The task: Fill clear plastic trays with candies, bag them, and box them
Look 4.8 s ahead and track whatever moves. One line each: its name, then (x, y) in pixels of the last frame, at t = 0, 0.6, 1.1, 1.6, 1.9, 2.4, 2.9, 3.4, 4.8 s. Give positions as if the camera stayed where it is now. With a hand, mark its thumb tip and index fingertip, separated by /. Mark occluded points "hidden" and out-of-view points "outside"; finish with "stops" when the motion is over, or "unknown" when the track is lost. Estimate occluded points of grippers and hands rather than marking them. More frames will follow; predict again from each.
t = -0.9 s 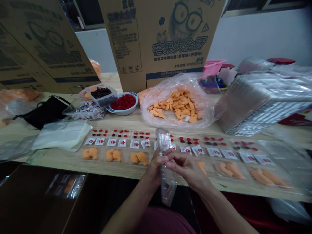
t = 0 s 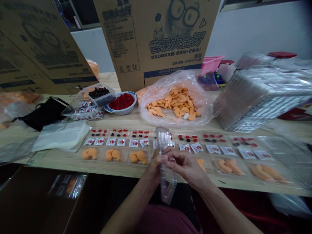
stack of clear plastic lids: (166, 165) (162, 164) (163, 164) (161, 161) (160, 160) (164, 161) (162, 161) (156, 167) (142, 160)
left hand: (167, 157)/(170, 155) (164, 157)/(166, 152) (167, 156)/(166, 149) unknown
right hand: (164, 162)/(163, 164) (167, 163)/(167, 165) (173, 157)/(178, 157) (190, 150)/(195, 143) (203, 144)/(205, 140) (183, 151)/(183, 141) (177, 151)/(177, 144) (157, 163)/(157, 162) (160, 150)/(166, 150)

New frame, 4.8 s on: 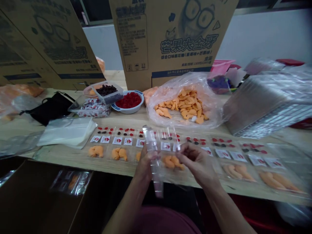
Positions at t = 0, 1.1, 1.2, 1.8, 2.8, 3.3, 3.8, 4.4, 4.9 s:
stack of clear plastic lids: (154, 161) (159, 156) (158, 157) (154, 158) (150, 164) (143, 162) (107, 155) (123, 152) (123, 153)
clear plastic lid: hidden hidden hidden hidden hidden hidden (143, 140) (148, 151) (146, 150)
left hand: (156, 153)/(155, 147) (157, 142)/(159, 144) (157, 143)/(159, 144) (156, 150)/(157, 145) (152, 156)/(154, 150) (145, 153)/(147, 147) (104, 149)/(109, 143) (119, 142)/(126, 140) (119, 141)/(124, 140)
right hand: (174, 152)/(180, 153) (176, 149)/(173, 141) (172, 150)/(170, 141) (160, 153)/(159, 149) (147, 159)/(150, 162) (146, 157)/(150, 162) (150, 145)/(155, 141) (157, 143)/(157, 138) (142, 147)/(142, 138)

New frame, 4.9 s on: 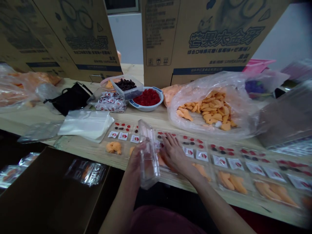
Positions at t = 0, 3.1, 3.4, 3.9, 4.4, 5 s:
stack of clear plastic lids: (149, 155) (131, 155) (134, 157) (131, 157) (85, 156) (101, 142)
clear plastic lid: hidden hidden hidden (138, 155) (130, 141) (136, 146)
left hand: (145, 142)/(149, 141) (132, 144)/(138, 137) (137, 147)/(140, 141) (134, 147)/(139, 142) (84, 149)/(88, 140) (94, 134)/(103, 133)
right hand: (163, 148)/(162, 138) (128, 151)/(133, 149) (131, 153)/(135, 152) (136, 152)/(138, 154) (131, 140)/(136, 136) (126, 135)/(127, 132)

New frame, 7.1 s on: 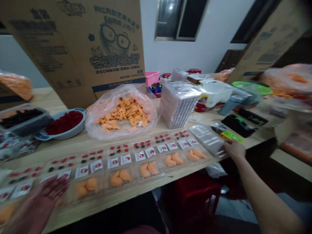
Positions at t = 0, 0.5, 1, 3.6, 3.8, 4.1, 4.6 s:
clear plastic lid: (54, 183) (54, 183) (54, 183) (49, 184) (47, 183) (45, 181) (139, 156)
clear tray of candies: (12, 194) (8, 196) (3, 199) outside outside outside (72, 184)
clear tray of candies: (54, 185) (54, 185) (54, 185) (41, 187) (40, 186) (37, 183) (137, 157)
right hand: (227, 141)/(224, 142) (183, 140)/(182, 134) unknown

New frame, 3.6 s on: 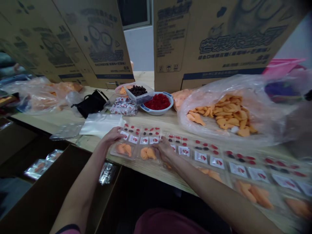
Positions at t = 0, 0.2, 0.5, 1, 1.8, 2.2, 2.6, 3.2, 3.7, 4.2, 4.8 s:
clear plastic lid: (149, 144) (149, 143) (149, 140) (256, 172) (302, 191) hidden hidden hidden hidden hidden hidden
clear tray of candies: (126, 141) (127, 141) (124, 139) (185, 159) (219, 166) (210, 171) (202, 162) (202, 162) (203, 164) (204, 163) (166, 162)
clear tray of candies: (149, 144) (150, 143) (152, 140) (276, 178) outside hidden hidden hidden hidden hidden (254, 179)
clear plastic bag: hidden hidden hidden hidden hidden hidden hidden (105, 127) (106, 126) (108, 129) (135, 141)
left hand: (127, 136)/(126, 131) (127, 136)/(126, 132) (121, 136)/(122, 129) (171, 151)/(169, 144) (203, 163)/(196, 160) (204, 175)/(194, 167) (121, 127)/(116, 125) (113, 126)/(114, 125) (116, 126)/(113, 126) (122, 130)/(125, 130) (144, 146)/(146, 147)

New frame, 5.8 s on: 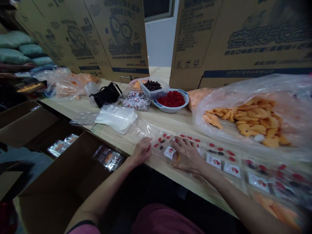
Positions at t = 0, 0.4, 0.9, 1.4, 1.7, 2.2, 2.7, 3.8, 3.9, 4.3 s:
clear tray of candies: (173, 152) (168, 151) (153, 140) (155, 137) (155, 133) (156, 129) stops
clear tray of candies: (191, 148) (191, 148) (191, 148) (191, 148) (191, 148) (191, 148) (186, 153) (181, 142) stops
clear plastic bag: (146, 135) (148, 135) (152, 133) (154, 131) (155, 132) stops
left hand: (150, 146)/(153, 148) (158, 146)/(159, 150) (150, 141)/(152, 143) (158, 148)/(159, 148) (152, 150)/(157, 153) (137, 133)/(137, 135) (127, 125)/(122, 124) (125, 122)/(122, 122) (123, 122)/(121, 122) (120, 121)/(119, 124)
right hand: (175, 161)/(169, 142) (168, 160)/(166, 136) (153, 157)/(156, 135) (154, 155)/(152, 136) (156, 147)/(155, 143) (154, 146)/(155, 140) (179, 152)/(189, 143) (172, 141)/(184, 131) (172, 141)/(184, 130) (173, 144)/(184, 129)

